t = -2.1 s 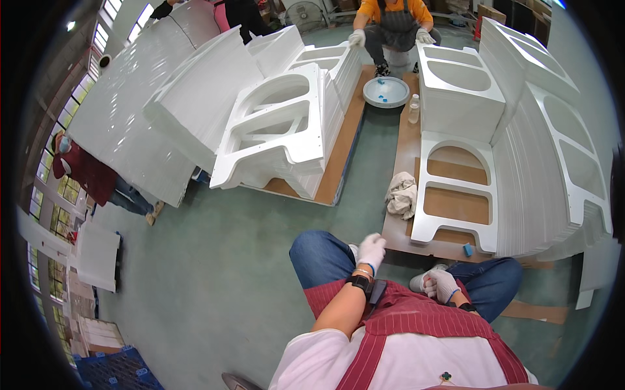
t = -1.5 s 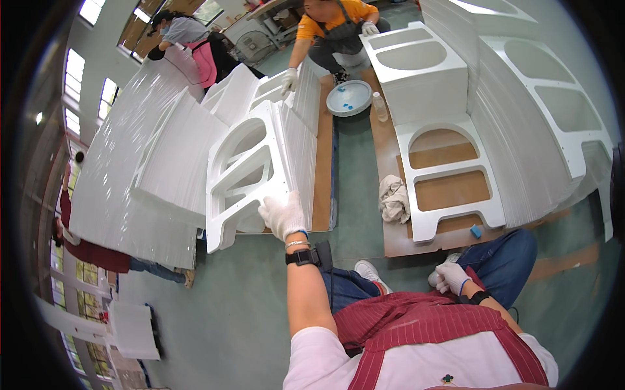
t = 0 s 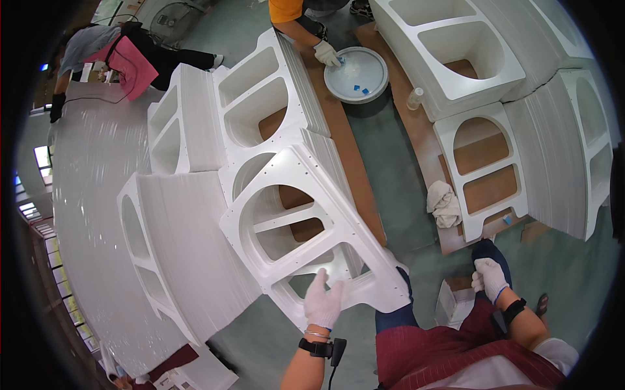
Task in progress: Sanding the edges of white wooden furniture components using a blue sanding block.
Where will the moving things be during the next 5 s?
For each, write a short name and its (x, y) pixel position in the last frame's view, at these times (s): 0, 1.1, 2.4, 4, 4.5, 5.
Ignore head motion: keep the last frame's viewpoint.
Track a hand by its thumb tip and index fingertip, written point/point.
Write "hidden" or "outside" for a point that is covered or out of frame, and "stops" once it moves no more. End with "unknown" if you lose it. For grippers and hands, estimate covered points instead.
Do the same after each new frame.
small bundle of white cut-out panels: (305, 246) (293, 202) (281, 210) (292, 235) (296, 239) (301, 239)
left hand: (339, 282)/(320, 272) (308, 182)/(306, 181) (323, 184)/(309, 183) (335, 180)/(321, 193) (329, 173)/(322, 193) (330, 172)/(324, 193)
right hand: (478, 263)/(476, 264) (327, 180)/(331, 172) (327, 190)/(330, 174) (330, 201)/(341, 182) (337, 199)/(347, 183) (341, 203)/(350, 183)

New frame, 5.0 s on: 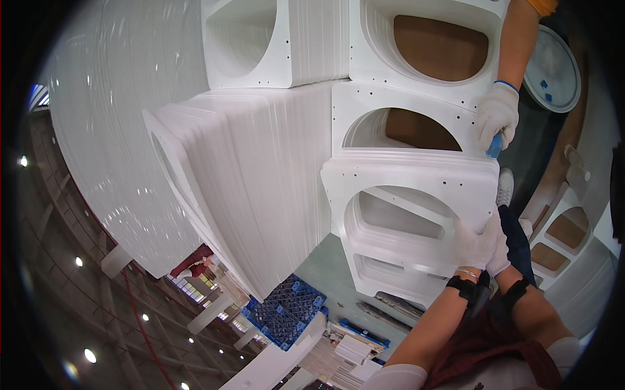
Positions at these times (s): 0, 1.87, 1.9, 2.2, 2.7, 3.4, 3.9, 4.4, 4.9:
tall stack of white cut-out panels: (249, 175) (249, 175) (249, 175) (249, 175) (249, 175) (249, 175) (249, 175) (249, 175) (365, 202)
left hand: (494, 213)/(468, 210) (243, 217)/(225, 207) (243, 218)/(225, 208) (216, 224)/(193, 214) (307, 335)/(308, 327) (348, 342)/(350, 335) (325, 317)/(326, 310) (288, 321)/(289, 308) (283, 326)/(284, 310)
right hand: (475, 232)/(490, 206) (492, 252)/(497, 233) (491, 253)/(496, 234) (506, 245)/(510, 224) (505, 265)/(510, 245) (382, 341)/(389, 324) (372, 326)/(378, 315) (391, 341)/(400, 317) (390, 348)/(394, 328)

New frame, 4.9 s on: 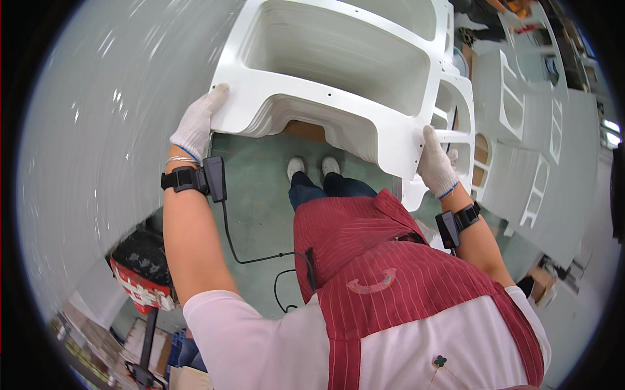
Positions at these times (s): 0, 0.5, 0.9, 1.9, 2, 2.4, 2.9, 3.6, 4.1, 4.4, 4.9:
tall stack of white cut-out panels: (342, 58) (350, 70) (357, 71) (342, 90) (329, 87) (313, 92) (315, 91) (322, 76) (325, 68) (321, 67) (318, 60)
left hand: (224, 86)/(228, 90) (240, 98)/(246, 105) (240, 94)/(246, 100) (338, 186)/(336, 174) (330, 174)/(331, 168) (323, 167)/(321, 146) (325, 173)/(326, 158) (213, 145)/(191, 126) (255, 129)/(228, 90) (260, 126)/(232, 86) (272, 112)/(280, 75)
right hand: (426, 126)/(408, 128) (436, 135)/(418, 136) (444, 136)/(422, 135) (340, 139)/(347, 123) (318, 120)/(329, 116) (307, 122)/(318, 117) (296, 109)/(310, 116) (382, 159)/(418, 148) (353, 163)/(394, 129) (355, 159)/(396, 125) (365, 126)/(371, 95)

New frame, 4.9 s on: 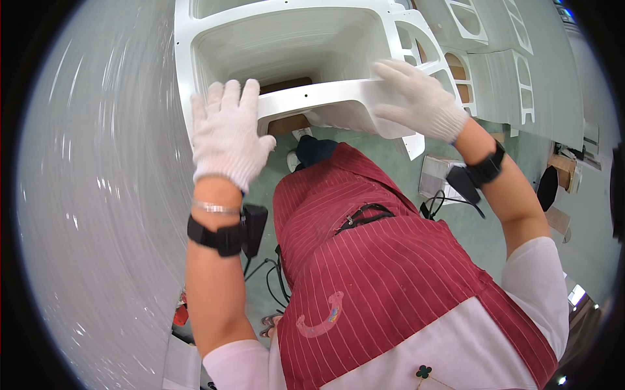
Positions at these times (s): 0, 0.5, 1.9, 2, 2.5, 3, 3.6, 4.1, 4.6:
small bundle of white cut-out panels: (428, 58) (428, 58) (428, 58) (428, 58) (428, 58) (428, 58) (410, 74) (416, 71) (437, 78)
tall stack of white cut-out panels: (290, 39) (291, 40) (268, 33) (266, 33) (264, 39) (287, 77) stops
left hand: (260, 134)/(245, 81) (256, 115)/(253, 106) (193, 117)/(179, 130) (192, 117)/(179, 131) (187, 116)/(173, 124) (222, 238)/(228, 238) (386, 130)/(371, 128) (375, 132)/(368, 127) (409, 137)/(399, 130)
right hand: (384, 107)/(378, 64) (344, 102)/(342, 86) (374, 73)/(389, 65) (372, 73)/(386, 66) (370, 68)/(380, 63) (463, 115)/(462, 113) (442, 86)/(437, 79) (439, 84)/(431, 76) (482, 100)/(474, 94)

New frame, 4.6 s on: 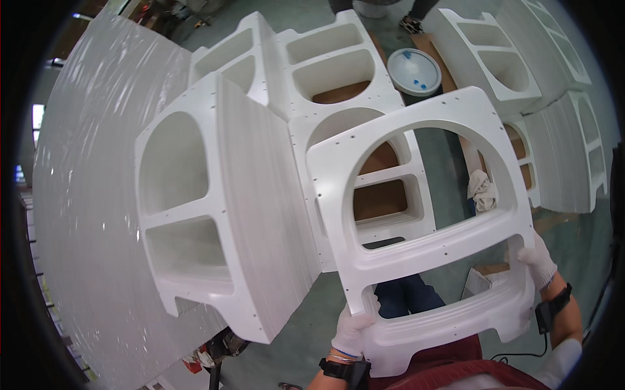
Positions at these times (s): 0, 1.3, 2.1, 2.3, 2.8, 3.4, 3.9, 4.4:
small bundle of white cut-out panels: (435, 239) (166, 213) (179, 213) (181, 214) (190, 210) (203, 198) (185, 199) (183, 199)
left hand: (371, 316)/(370, 295) (146, 266)/(158, 258) (149, 264)/(159, 256) (153, 267)/(159, 258) (161, 275)/(170, 275) (161, 274)/(174, 275) (138, 272)/(147, 265) (188, 315)/(211, 297)
right hand: (518, 255)/(513, 230) (223, 250)/(247, 221) (228, 247)/(252, 221) (230, 244)/(248, 225) (239, 248)/(254, 237) (253, 316)/(286, 304) (251, 292)/(292, 271) (175, 298)/(200, 263)

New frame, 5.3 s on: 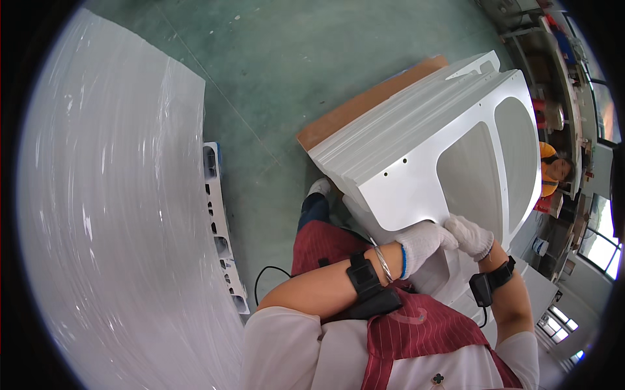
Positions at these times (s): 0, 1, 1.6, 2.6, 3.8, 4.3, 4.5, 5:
small bundle of white cut-out panels: (469, 151) (495, 164) (501, 170) (510, 171) (515, 202) stops
left hand: (453, 241)/(455, 245) (370, 254)/(372, 217) (383, 254)/(363, 206) (358, 205)/(342, 154) outside/(407, 9) (483, 56)/(461, 68) (489, 63)/(459, 74) (496, 67)/(471, 79)
right hand: (443, 234)/(437, 231) (445, 217)/(430, 190) (448, 215)/(422, 197) (427, 228)/(416, 188) (591, 186)/(559, 192) (538, 124)/(519, 129) unknown

